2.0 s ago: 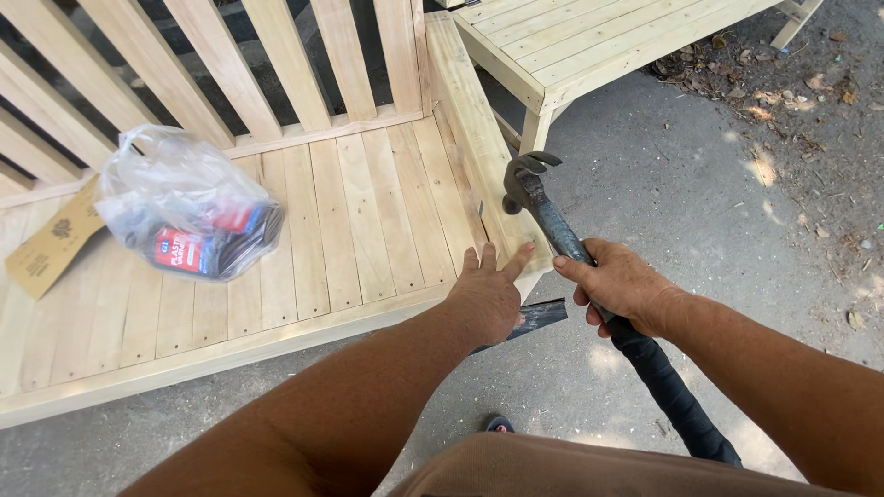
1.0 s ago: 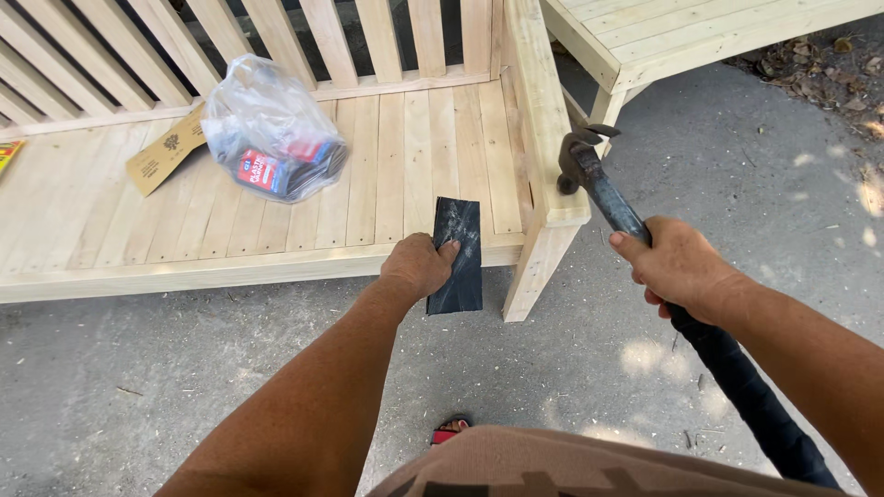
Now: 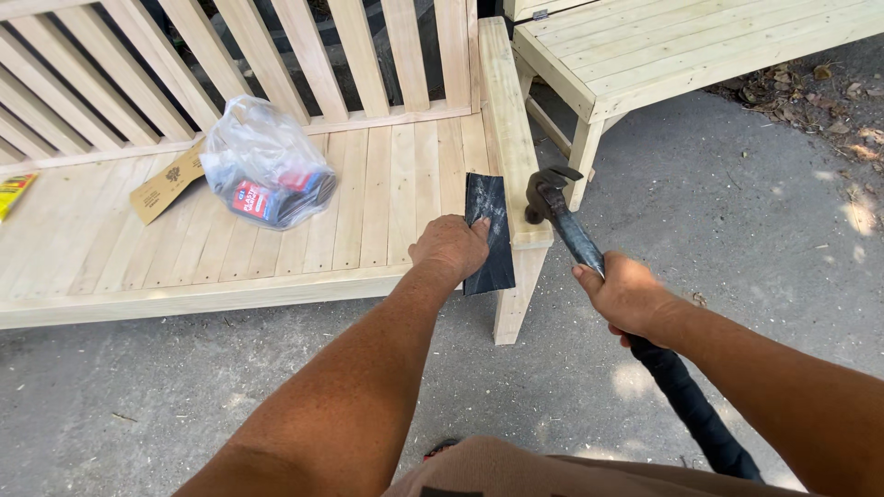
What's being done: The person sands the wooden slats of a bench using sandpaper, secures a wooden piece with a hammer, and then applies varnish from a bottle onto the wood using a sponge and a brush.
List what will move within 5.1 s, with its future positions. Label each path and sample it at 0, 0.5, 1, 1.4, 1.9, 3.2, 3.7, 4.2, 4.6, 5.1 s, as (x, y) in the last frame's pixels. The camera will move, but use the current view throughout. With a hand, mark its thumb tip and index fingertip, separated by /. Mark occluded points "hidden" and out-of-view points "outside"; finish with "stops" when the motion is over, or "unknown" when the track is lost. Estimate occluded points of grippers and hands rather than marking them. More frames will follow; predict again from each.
claw hammer with black wrapped handle: (628, 320) (658, 282) (672, 218) (667, 239) (680, 316) (606, 161) (628, 135) (617, 134) (610, 130) (575, 116)
folded black sandpaper: (488, 233) (475, 245) (468, 233) (464, 230) (497, 190) (525, 166) (497, 162) (496, 129) (492, 106) (504, 152)
left hand: (485, 222)/(465, 244) (469, 232)/(453, 258) (462, 221)/(447, 246) (458, 219)/(449, 247) (483, 225)/(482, 167) (556, 173)/(541, 140) (527, 166)/(502, 140) (523, 132)/(500, 107) (518, 108)/(499, 86) (519, 157)/(491, 136)
right hand: (574, 264)/(595, 288) (615, 221)/(633, 231) (626, 187)/(642, 197) (613, 194)/(631, 213) (623, 250)/(635, 281) (572, 110)/(581, 136) (583, 96)/(591, 121) (582, 96)/(586, 120) (573, 90)/(577, 113) (532, 81)/(543, 104)

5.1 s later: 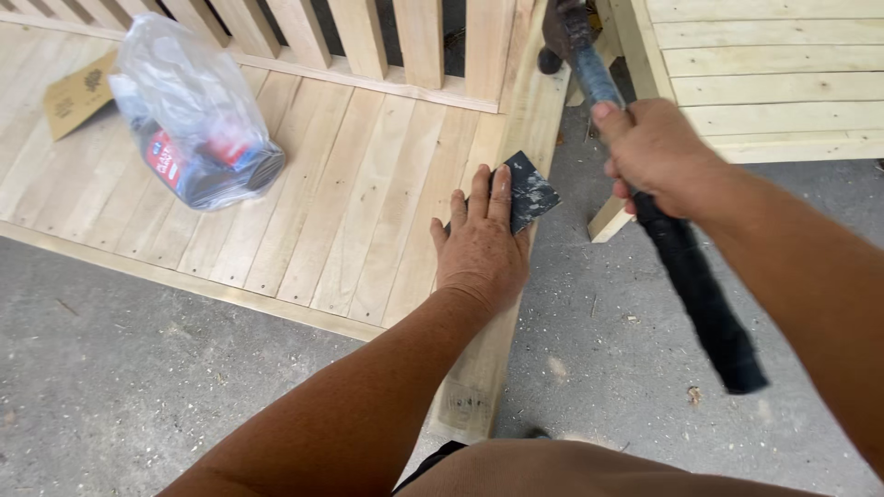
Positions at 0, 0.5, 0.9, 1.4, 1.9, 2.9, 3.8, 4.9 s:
claw hammer with black wrapped handle: (644, 193) (659, 184) (658, 198) (647, 239) (651, 220) (534, 207) (491, 289) (358, 409)
folded black sandpaper: (508, 200) (506, 190) (508, 187) (544, 37) (502, 262) (407, 328) (353, 341) (301, 338)
left hand: (527, 221)/(498, 165) (521, 216)/(499, 157) (538, 209)/(529, 146) (560, 60)/(542, 7) (520, 279)/(487, 217) (402, 336)/(400, 325) (350, 323)/(351, 322) (297, 352)/(301, 325)
right hand: (598, 104)/(602, 144) (622, 92)/(624, 135) (614, 116)/(619, 160) (631, 153)/(619, 199) (616, 117)/(605, 164) (467, 153)/(485, 164) (422, 224)/(442, 238) (332, 389)/(355, 391)

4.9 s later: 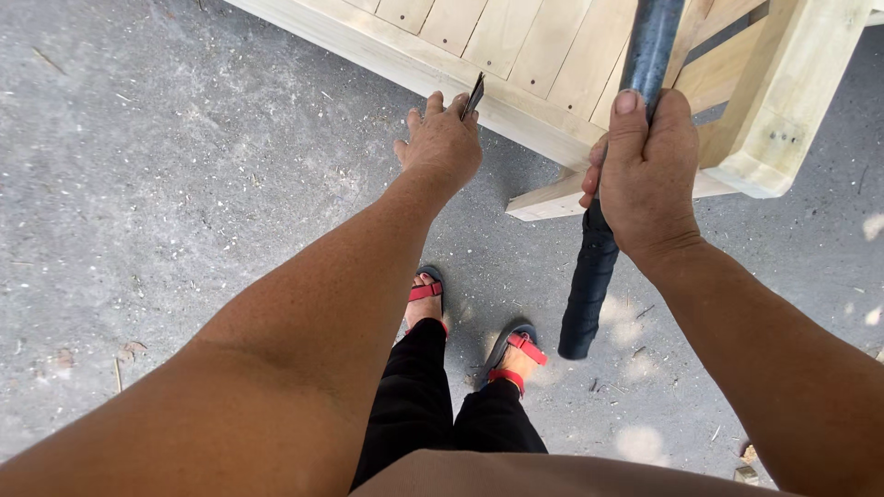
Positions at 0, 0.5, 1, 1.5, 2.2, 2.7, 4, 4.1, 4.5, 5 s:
claw hammer with black wrapped handle: (628, 138) (620, 127) (622, 163) (547, 105) (519, 105) (491, 88) outside outside outside outside
folded black sandpaper: (471, 105) (467, 109) (459, 105) (419, 108) (390, 103) outside (386, 103) (388, 107) (393, 109) (296, 6)
left hand: (473, 115)/(465, 94) (470, 113)/(462, 93) (461, 107)/(451, 90) (423, 110)/(413, 96) (390, 99)/(381, 89) (360, 8)/(359, 7) (374, 83)/(374, 96) (376, 85)/(377, 100) (381, 89)/(381, 102) outside/(293, 6)
right hand: (619, 100)/(615, 125) (606, 80)/(610, 108) (607, 119)/(609, 146) (526, 70)/(544, 101) (493, 44)/(508, 82) (464, 36)/(483, 75) outside outside outside outside

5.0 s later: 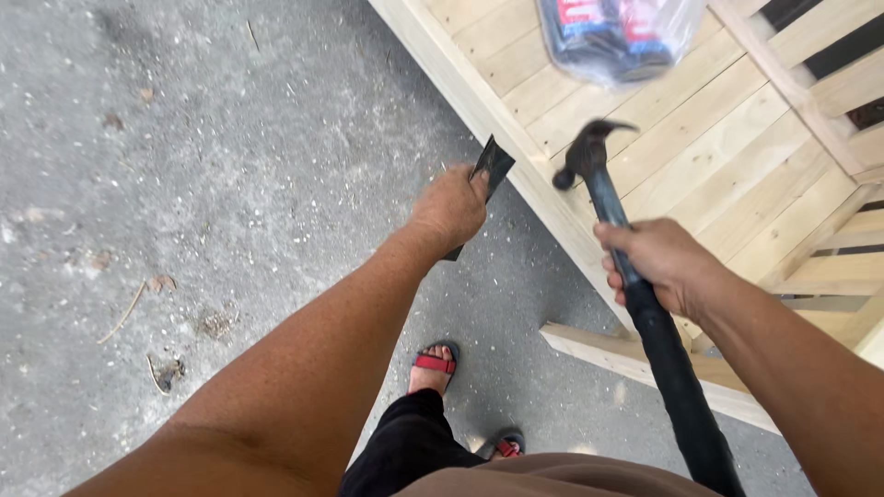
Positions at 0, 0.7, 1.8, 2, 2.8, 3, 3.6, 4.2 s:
claw hammer with black wrapped handle: (638, 290) (803, 101) outside outside stops
folded black sandpaper: (481, 186) outside outside outside (872, 64) outside outside outside
left hand: (482, 173)/(475, 180) outside outside outside (862, 76)/(843, 56) outside outside outside
right hand: (595, 227)/(600, 247) (686, 67)/(683, 84) outside (559, 16)/outside outside outside outside outside

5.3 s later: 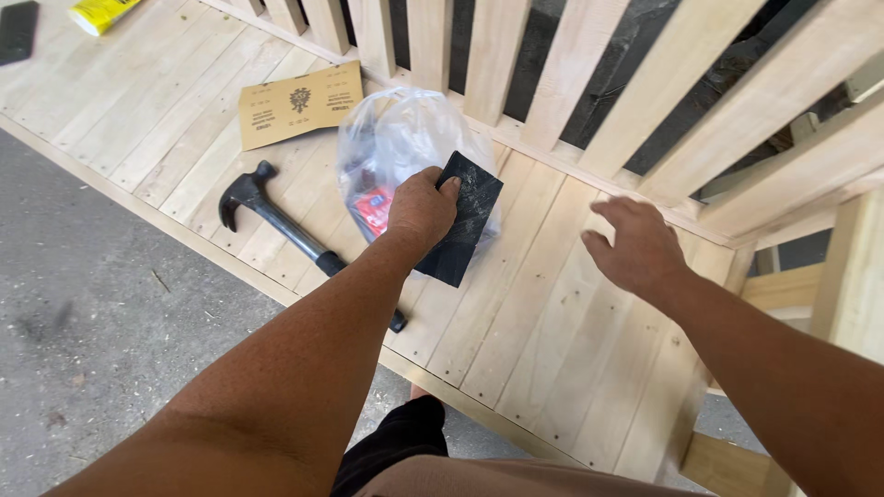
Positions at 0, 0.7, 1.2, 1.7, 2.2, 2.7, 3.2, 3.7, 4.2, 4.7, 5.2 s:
folded black sandpaper: (460, 218) (364, 171) (484, 136) (452, 149) (419, 141) (430, 153) stops
translucent plastic bag: (407, 166) (427, 198) (420, 183) (427, 200) (409, 200) (429, 201) (417, 203) (420, 204) (407, 199) (420, 211) (437, 229)
varnish bottle with red and blue label: (376, 211) (376, 211) (376, 211) (376, 211) (376, 211) (376, 211) (376, 211) (376, 211) (376, 211) (376, 211) (407, 237)
left hand: (456, 181)/(444, 190) (381, 161)/(374, 156) (498, 130)/(504, 135) (440, 207)/(434, 208) (461, 259)/(478, 249) (417, 195)/(420, 205) (408, 192)/(392, 172) (420, 234)/(424, 214) (427, 158)/(444, 154) (438, 190)/(423, 189) (446, 195)/(443, 198)
right hand: (586, 237)/(596, 209) (474, 252)/(483, 259) (495, 269)/(509, 271) (480, 190)/(484, 210) (432, 193)/(437, 210) (454, 166)/(458, 168) (448, 184)/(451, 179) (473, 165)/(484, 154) (436, 180)/(434, 163) (445, 216)/(445, 208) (455, 212)/(464, 190)

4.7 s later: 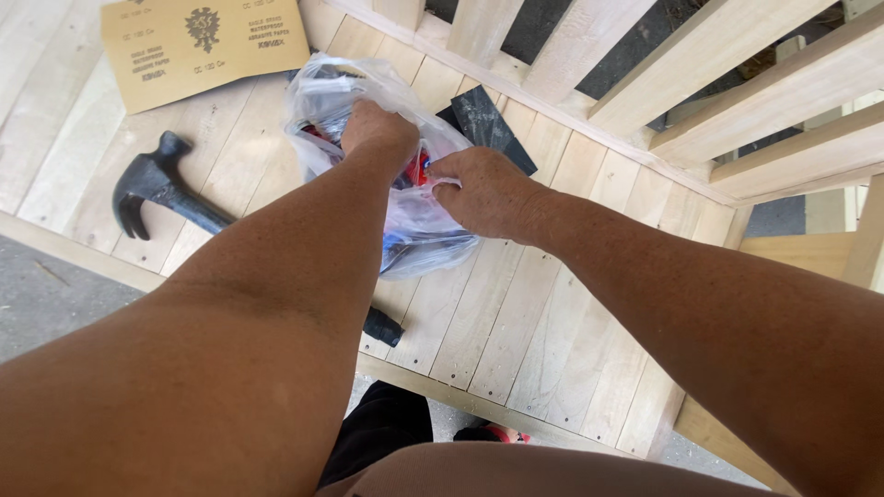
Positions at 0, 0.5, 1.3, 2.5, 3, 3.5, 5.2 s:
translucent plastic bag: (389, 168) (416, 191) (433, 211) (422, 200) (422, 175) (420, 196) (340, 149)
varnish bottle with red and blue label: (431, 200) (455, 229) (457, 271) (442, 255) (419, 209) (411, 205) (446, 102)
varnish bottle with red and blue label: (370, 207) (387, 224) (382, 225) (366, 201) (368, 205) (367, 215) (319, 175)
left hand: (404, 124)/(381, 123) (418, 135)/(411, 135) (465, 190)/(471, 153) (469, 176)/(420, 134) (441, 89)/(430, 54) (432, 70)/(424, 79) (301, 84)/(296, 86)
right hand: (438, 189)/(431, 171) (445, 174)/(449, 134) (458, 209)/(461, 189) (472, 150)/(463, 153) (454, 54)/(441, 65) (446, 101)/(455, 86) (503, 62)/(525, 33)

